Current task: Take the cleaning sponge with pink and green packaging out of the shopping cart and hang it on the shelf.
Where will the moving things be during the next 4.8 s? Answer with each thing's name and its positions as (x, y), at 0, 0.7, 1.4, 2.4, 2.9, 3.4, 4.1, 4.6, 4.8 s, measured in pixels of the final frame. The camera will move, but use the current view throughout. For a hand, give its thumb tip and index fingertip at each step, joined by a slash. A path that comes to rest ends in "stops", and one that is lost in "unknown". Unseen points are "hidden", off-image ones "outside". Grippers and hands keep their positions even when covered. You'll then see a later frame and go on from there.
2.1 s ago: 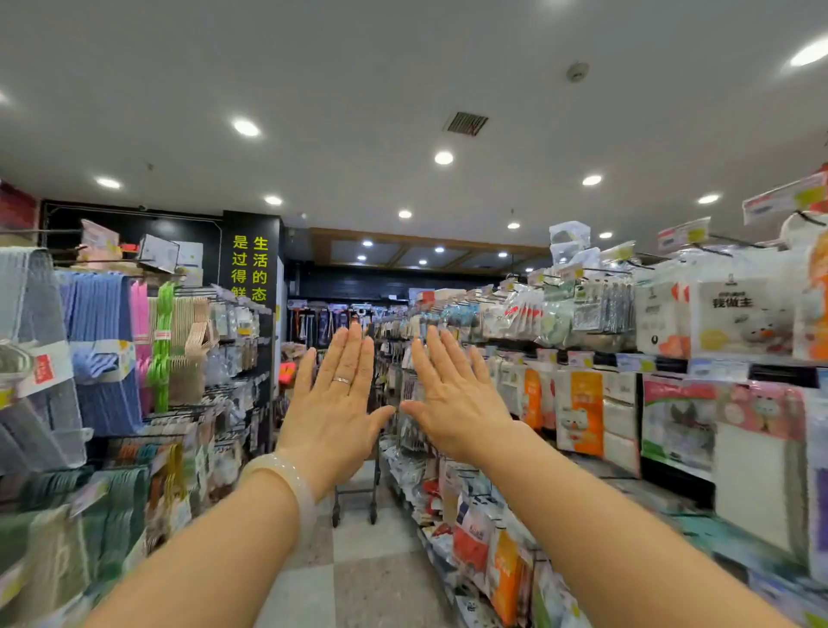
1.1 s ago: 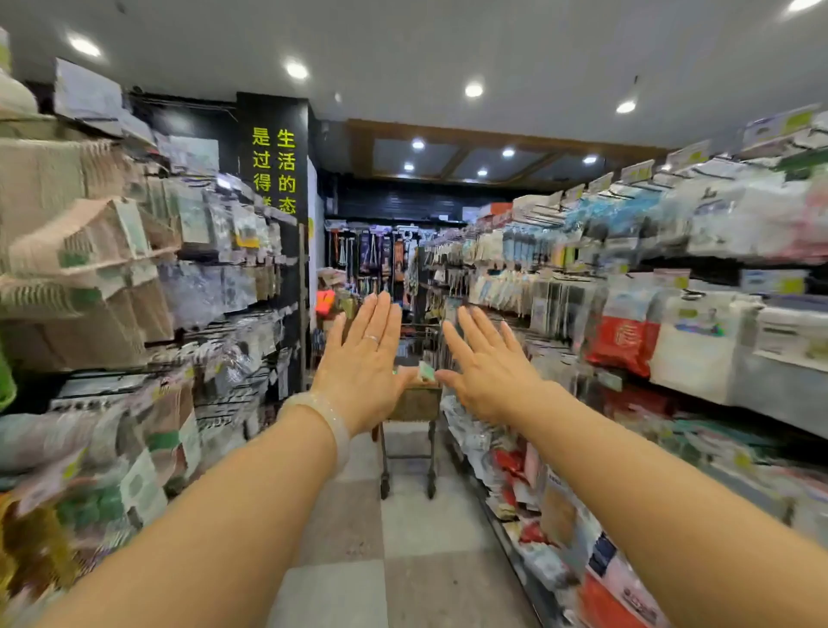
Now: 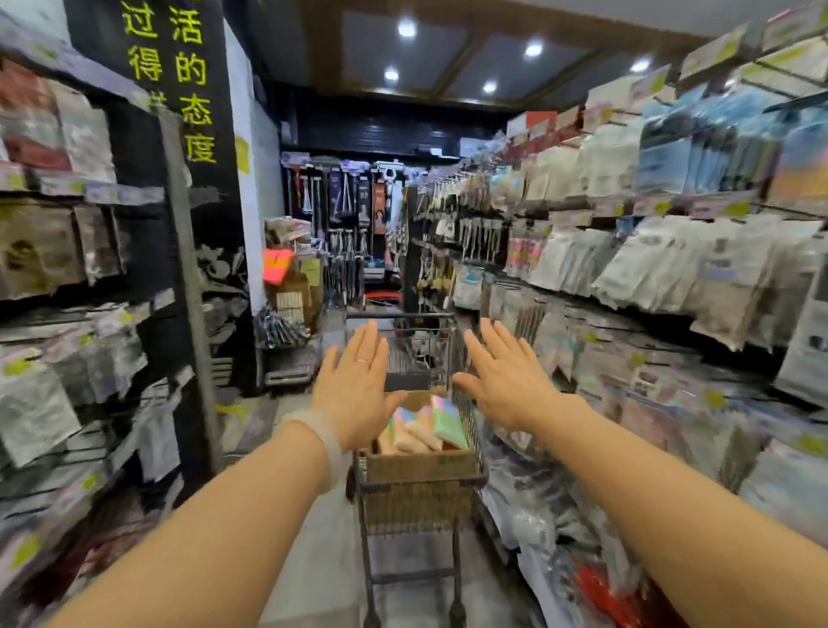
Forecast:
pink and green sponge pack: (448, 422) (448, 422) (442, 411) (572, 232) (676, 156) (703, 142) (707, 135) stops
left hand: (407, 383)/(383, 328) (435, 396)/(425, 388) (440, 407)/(436, 407) (565, 237)/(567, 201) (667, 147)/(660, 107) (694, 131)/(685, 96) (701, 134)/(687, 90) (701, 140)/(689, 86) (702, 140)/(694, 85)
right hand: (455, 369)/(464, 325) (455, 388)/(460, 380) (442, 399)/(447, 400) (572, 241)/(600, 200) (669, 159)/(722, 97) (697, 143)/(758, 84) (702, 141)/(758, 68) (701, 145)/(766, 61) (702, 145)/(769, 62)

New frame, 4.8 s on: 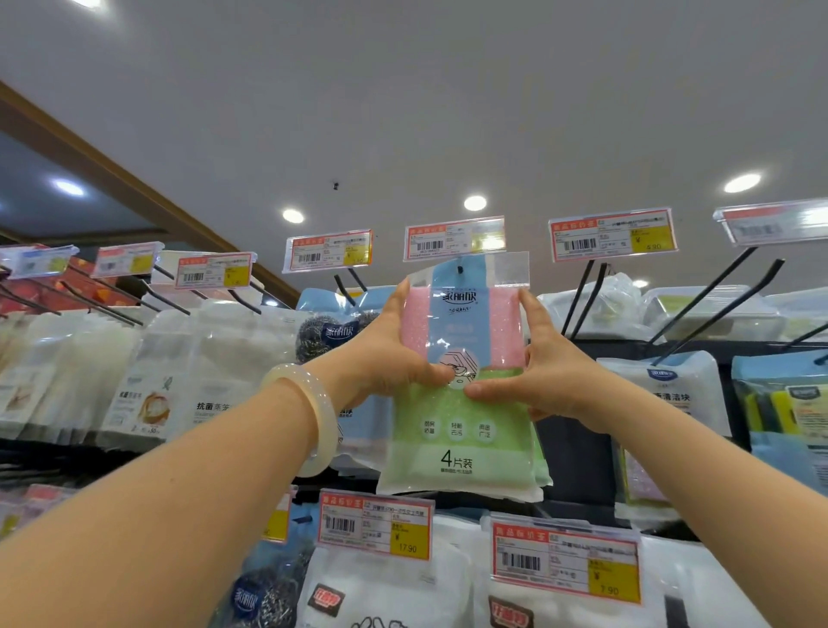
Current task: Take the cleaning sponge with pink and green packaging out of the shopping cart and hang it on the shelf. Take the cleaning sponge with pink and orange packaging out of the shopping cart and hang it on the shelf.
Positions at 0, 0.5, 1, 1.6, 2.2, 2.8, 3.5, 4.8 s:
pink and green sponge pack: (462, 375) (460, 364) (458, 377) (461, 384) (481, 409) hidden hidden hidden
left hand: (451, 381)/(408, 281) (447, 371)/(400, 275) (446, 381)/(406, 277) (453, 384)/(406, 290) (426, 445)/(458, 399) outside/(105, 525) unknown
right hand: (463, 393)/(517, 285) (475, 307)/(490, 268) (472, 308)/(497, 261) (457, 312)/(487, 278) (464, 415)/(459, 369) (79, 607)/(135, 538) unknown

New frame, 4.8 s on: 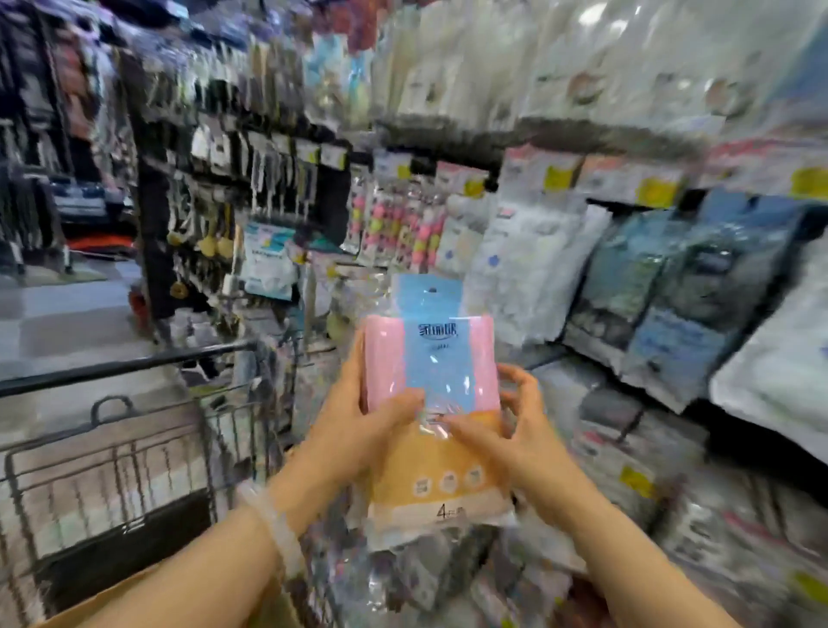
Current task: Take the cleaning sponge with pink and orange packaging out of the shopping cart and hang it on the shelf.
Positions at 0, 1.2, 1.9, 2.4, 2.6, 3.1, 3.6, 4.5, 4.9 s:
pink and orange sponge pack: (433, 412) outside outside outside outside outside outside hidden hidden
pink and orange sponge pack: (378, 533) outside outside outside outside outside outside outside outside
left hand: (422, 400)/(395, 326) outside outside outside outside outside outside outside outside
right hand: (448, 426)/(486, 368) outside outside outside outside outside outside unknown

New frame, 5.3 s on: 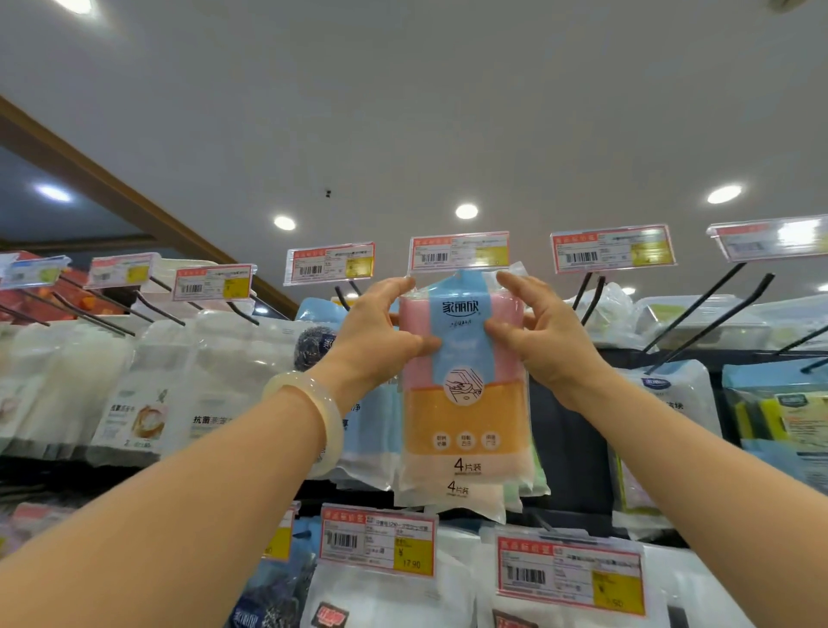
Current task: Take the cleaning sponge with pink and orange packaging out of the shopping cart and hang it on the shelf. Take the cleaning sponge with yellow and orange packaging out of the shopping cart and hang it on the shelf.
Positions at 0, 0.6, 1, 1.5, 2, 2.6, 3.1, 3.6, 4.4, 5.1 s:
pink and orange sponge pack: (464, 382) (467, 411) (462, 423) (435, 432) (435, 432) (435, 432) (435, 432) (435, 432) (435, 432) hidden
yellow and orange sponge pack: hidden hidden hidden hidden hidden hidden hidden hidden (104, 564) (446, 413)
left hand: (440, 338)/(418, 275) (441, 362)/(411, 297) (443, 430)/(460, 372) (381, 465)/(378, 362) unknown
right hand: (484, 317)/(493, 269) (483, 352)/(501, 308) (463, 422)/(459, 362) (369, 459)/(380, 362) unknown

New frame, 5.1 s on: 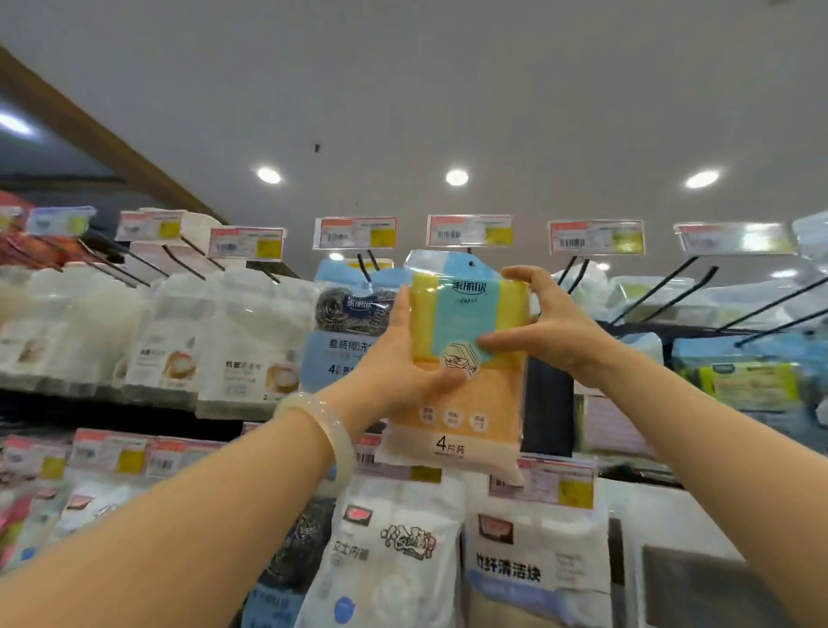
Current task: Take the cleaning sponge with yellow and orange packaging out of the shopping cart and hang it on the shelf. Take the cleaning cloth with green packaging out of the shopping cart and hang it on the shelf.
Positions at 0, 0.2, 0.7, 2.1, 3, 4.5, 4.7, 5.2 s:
left hand: (471, 371)/(408, 280) (465, 355)/(407, 270) (467, 351)/(416, 268) (457, 367)/(416, 287) (275, 498)/(264, 400) unknown
right hand: (478, 343)/(495, 274) (470, 328)/(490, 259) (477, 320)/(503, 252) (453, 332)/(481, 270) (254, 500)/(278, 398) unknown

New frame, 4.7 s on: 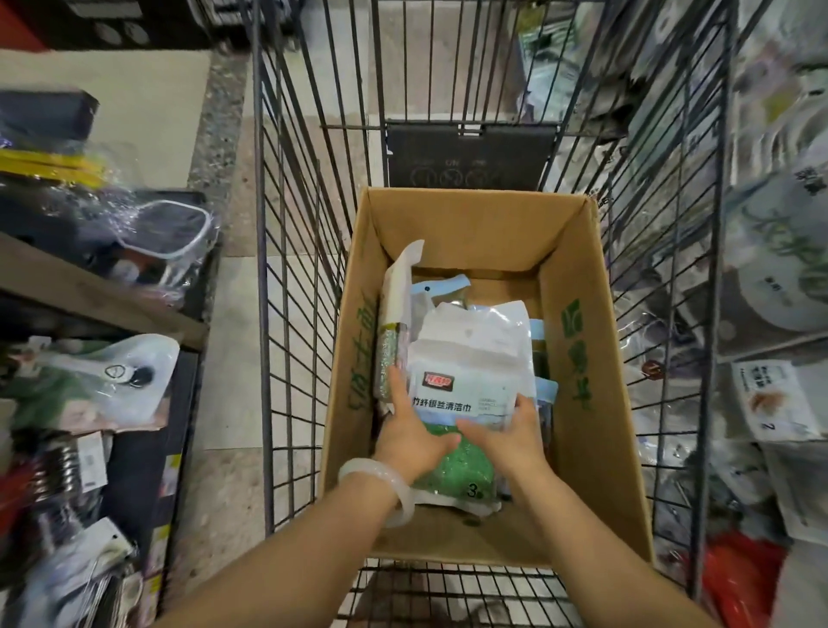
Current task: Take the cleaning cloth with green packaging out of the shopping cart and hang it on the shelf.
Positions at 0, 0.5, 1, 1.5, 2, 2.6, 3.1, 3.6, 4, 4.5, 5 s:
green cleaning cloth pack: (459, 421) (472, 430) (545, 397) outside hidden hidden hidden hidden hidden hidden hidden
left hand: (457, 436)/(391, 360) (470, 433)/(413, 412) (542, 411)/(497, 360) outside unknown
right hand: (454, 423)/(488, 394) (469, 425)/(479, 405) (552, 393)/(562, 371) outside unknown

